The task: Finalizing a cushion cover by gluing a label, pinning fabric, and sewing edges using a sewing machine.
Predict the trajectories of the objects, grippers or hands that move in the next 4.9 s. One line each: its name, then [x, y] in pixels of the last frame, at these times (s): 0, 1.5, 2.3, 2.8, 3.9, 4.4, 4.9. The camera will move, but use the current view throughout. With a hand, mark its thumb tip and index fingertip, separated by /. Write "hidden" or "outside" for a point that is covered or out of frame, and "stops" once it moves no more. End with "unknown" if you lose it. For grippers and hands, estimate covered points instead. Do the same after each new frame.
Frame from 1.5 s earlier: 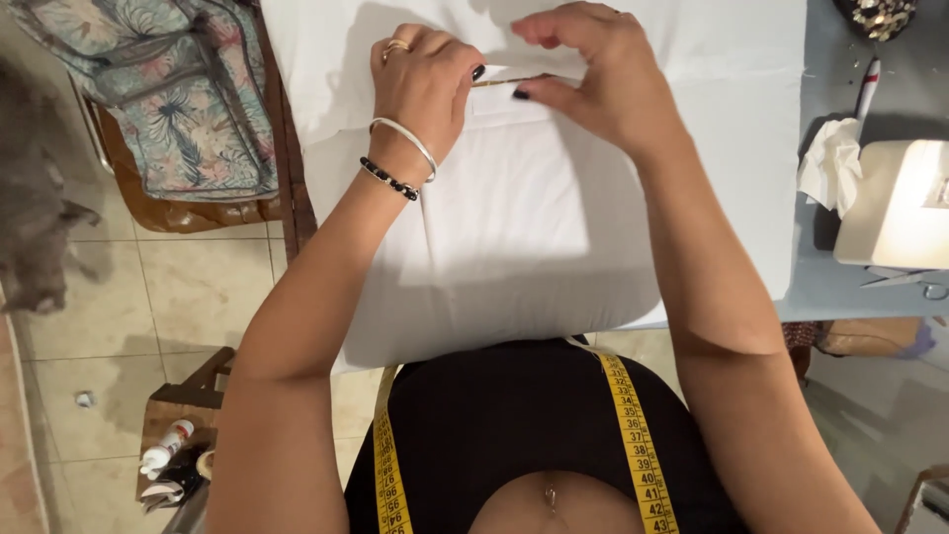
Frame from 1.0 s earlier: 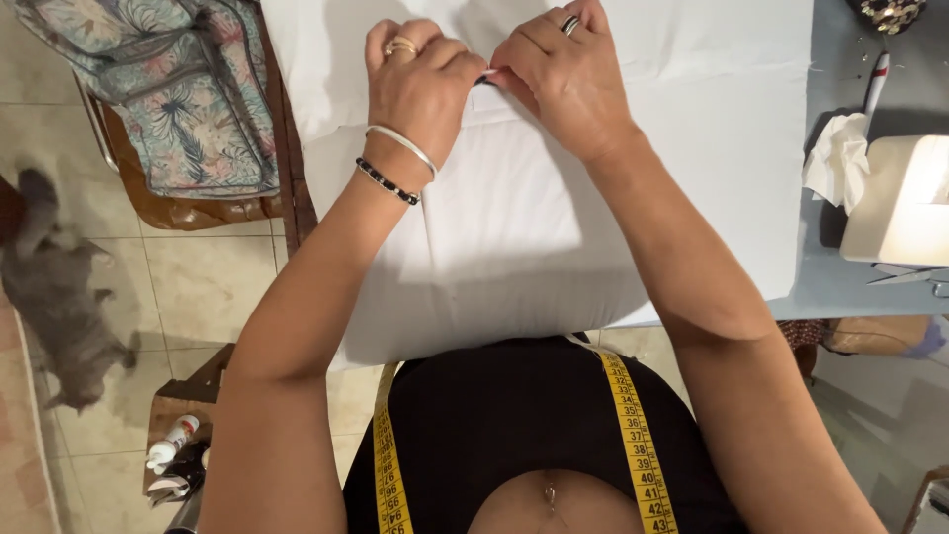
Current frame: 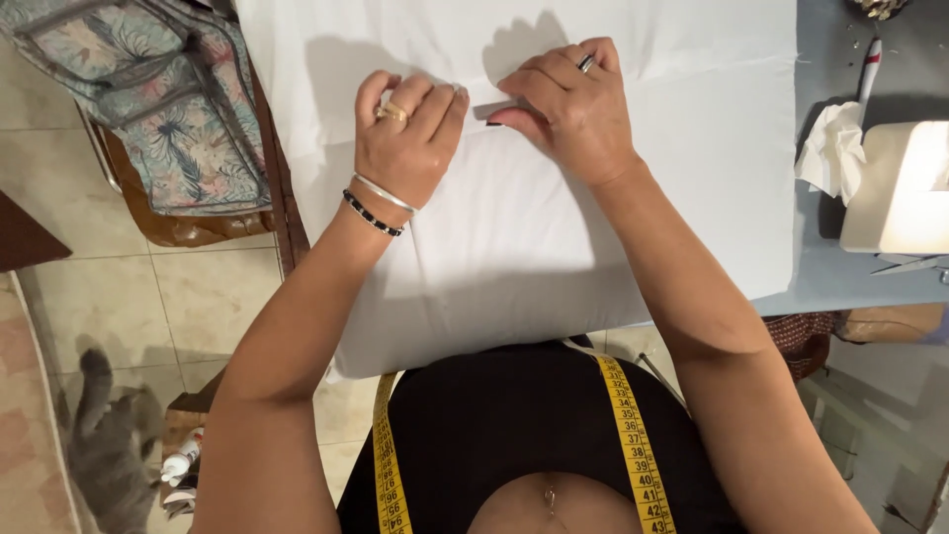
left hand: [440, 88]/[459, 98] [436, 78]/[459, 82] [417, 71]/[457, 71] [419, 86]/[450, 57] [428, 83]/[434, 74] [419, 85]/[438, 73] [487, 120]/[479, 51]
right hand: [485, 121]/[510, 89] [491, 110]/[475, 98] [477, 111]/[470, 102] [461, 94]/[459, 107] [468, 95]/[465, 110] [481, 105]/[466, 104] [543, 68]/[525, 63]

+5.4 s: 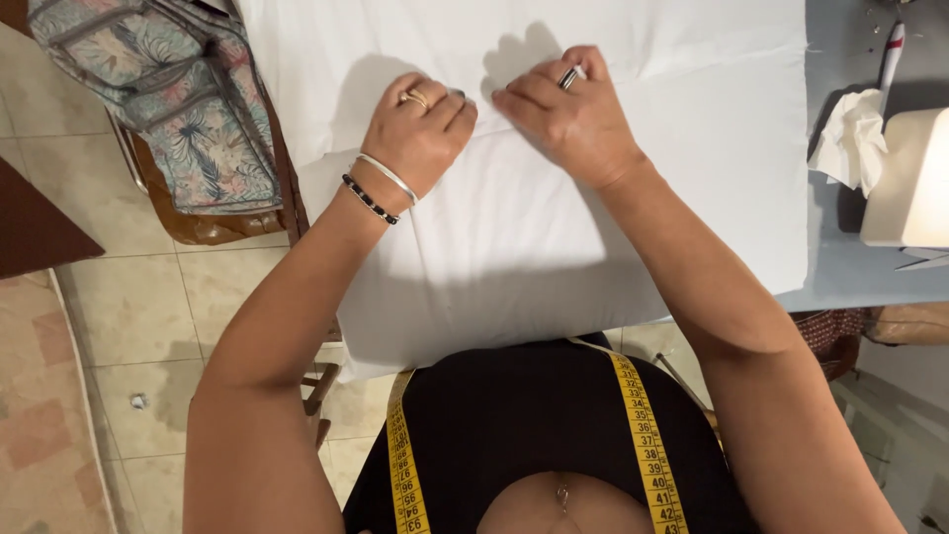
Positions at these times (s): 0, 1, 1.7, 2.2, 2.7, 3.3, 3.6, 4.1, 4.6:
cushion in a beige-striped cover with white back: [534, 131] [522, 128] [510, 124] [486, 148] [477, 151] [466, 144] [477, 145] [496, 125] [502, 123]
left hand: [446, 97]/[464, 106] [434, 77]/[469, 64] [456, 93]/[469, 77] [506, 189]/[490, 137] [495, 203]/[465, 132] [482, 187]/[431, 127] [447, 182]/[419, 123] [430, 88]/[450, 95] [408, 104]/[447, 100]
right hand: [518, 79]/[499, 89] [487, 126]/[469, 121] [485, 77]/[487, 82] [479, 80]/[466, 79] [481, 90]/[457, 96] [416, 117]/[409, 131] [468, 88]/[448, 80] [520, 66]/[512, 75] [487, 73]/[477, 79]

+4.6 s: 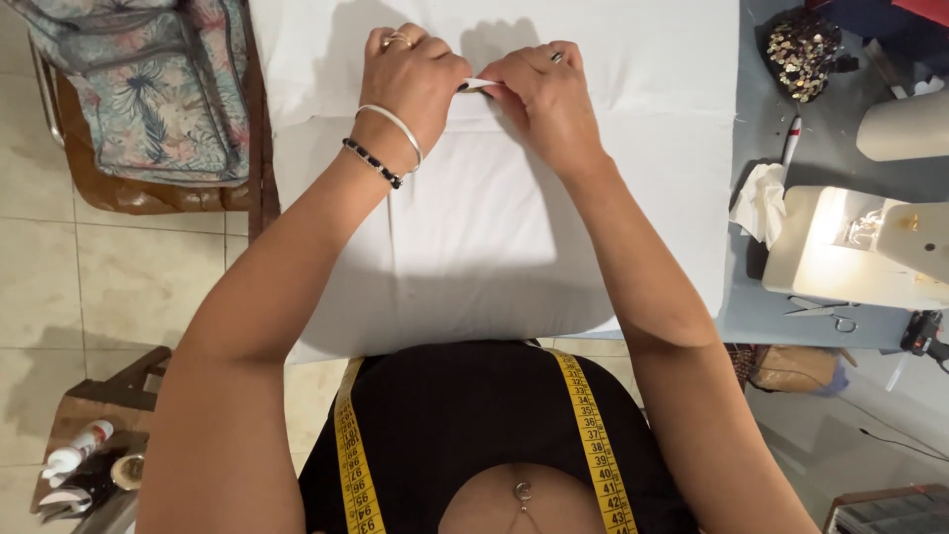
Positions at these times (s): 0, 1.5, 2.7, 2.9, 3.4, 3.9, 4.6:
cushion in a beige-striped cover with white back: [497, 126] [510, 137] [511, 135] [511, 136] [508, 136] [513, 129] [533, 137]
left hand: [408, 93]/[446, 97] [474, 105]/[484, 83] [457, 108]/[458, 110] [451, 104]/[457, 108] [450, 100]/[458, 100] [436, 84]/[475, 72] [448, 76]/[475, 75]
right hand: [494, 76]/[485, 79] [518, 77]/[510, 85] [502, 108]/[490, 104] [502, 104]/[487, 101] [502, 105]/[491, 92] [487, 130]/[470, 115] [468, 163]/[483, 115]

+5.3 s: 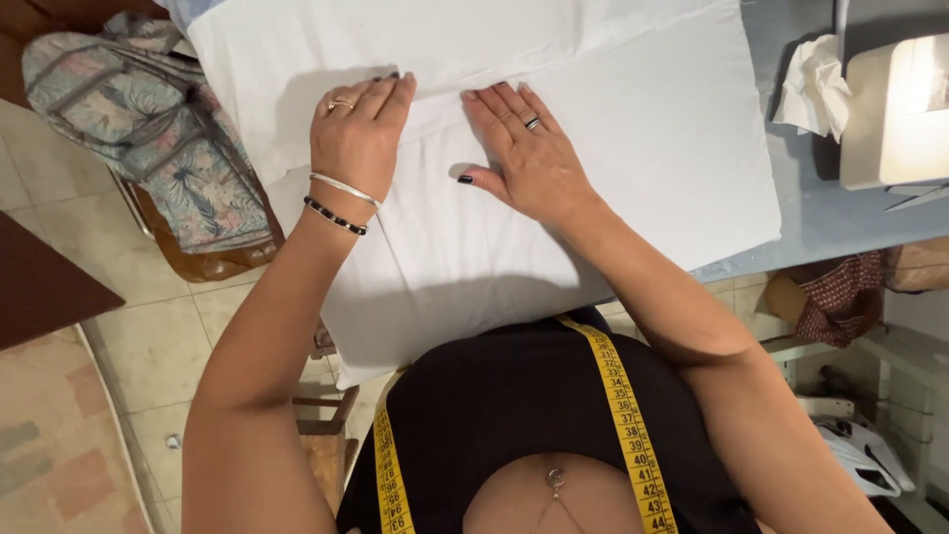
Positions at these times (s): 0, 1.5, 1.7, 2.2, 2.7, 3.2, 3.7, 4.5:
cushion in a beige-striped cover with white back: [504, 126] [477, 124] [465, 129] [424, 142] [406, 172] [389, 175] [357, 171] [444, 131]
left hand: [381, 97]/[408, 78] [386, 117]/[394, 119] [354, 111]/[361, 109] [310, 143]/[336, 134] [407, 214]/[357, 157] [313, 209]/[279, 183] [266, 198]/[257, 181] [333, 271]/[282, 227]
right hand: [459, 174]/[470, 98] [506, 105]/[508, 97] [486, 95]/[444, 73] [433, 92]/[405, 94] [341, 115]/[332, 130] [336, 144]/[323, 162] [268, 172]/[215, 120] [538, 236]/[524, 183]

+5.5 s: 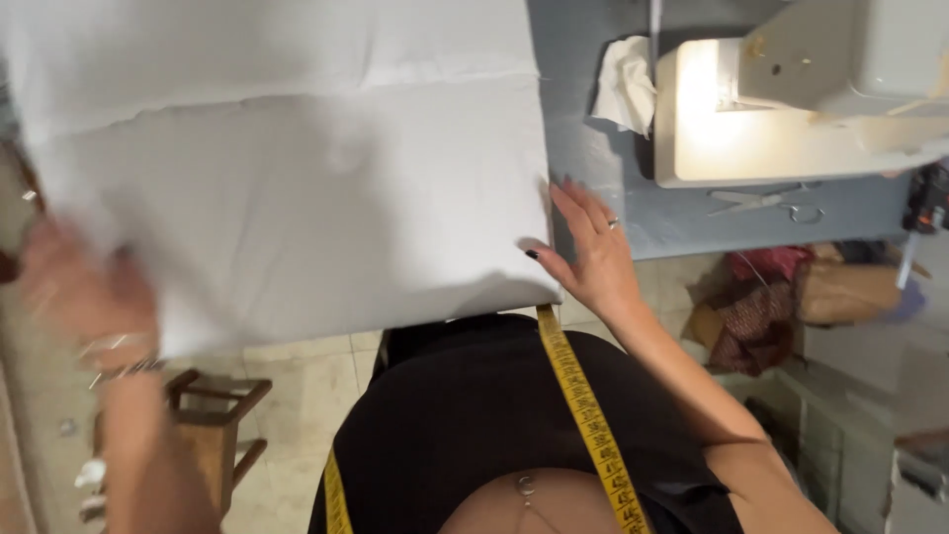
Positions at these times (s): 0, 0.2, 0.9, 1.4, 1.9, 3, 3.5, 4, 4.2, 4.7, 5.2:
cushion in a beige-striped cover with white back: [297, 111] [289, 115] [267, 152] [264, 179] [296, 195] [121, 40] [270, 162] [324, 144] [332, 153] [310, 144] [324, 141]
left hand: [108, 239]/[61, 212] [235, 232]/[185, 180] [338, 283]/[324, 226] [91, 356]/[82, 336] [142, 326]/[149, 323] outside outside [89, 115]/[101, 134] [91, 124]/[101, 129] [160, 50]/outside outside
right hand: [532, 252]/[553, 191] [484, 253]/[478, 202] [420, 256]/[418, 203] [391, 236]/[407, 184] [374, 298]/[368, 244] outside [599, 2]/[570, 23] [512, 83]/[535, 34] [499, 92]/[529, 39] [364, 60]/[340, 1] outside

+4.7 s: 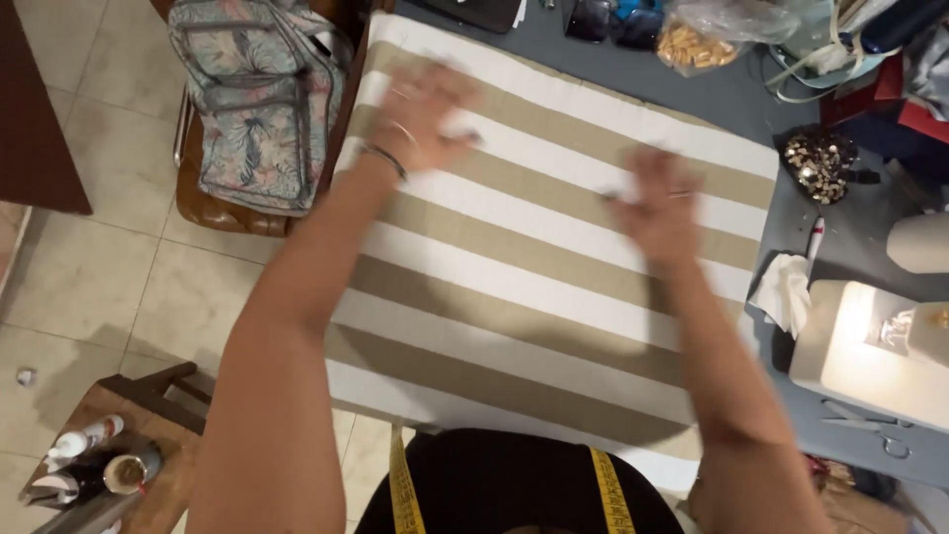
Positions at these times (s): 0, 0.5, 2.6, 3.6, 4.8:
cushion in a beige-striped cover with white back: [541, 245] [536, 244] [550, 271] [510, 341] [494, 356]
left hand: [475, 138]/[476, 94] [471, 54]/[474, 34] [479, 255]/[442, 247] [264, 328]/[264, 321] [437, 474]/[445, 467]
right hand: [609, 199]/[630, 160] [751, 161]/[782, 133] [530, 374]/[547, 312] [718, 421]/[724, 404] [575, 489]/[592, 488]

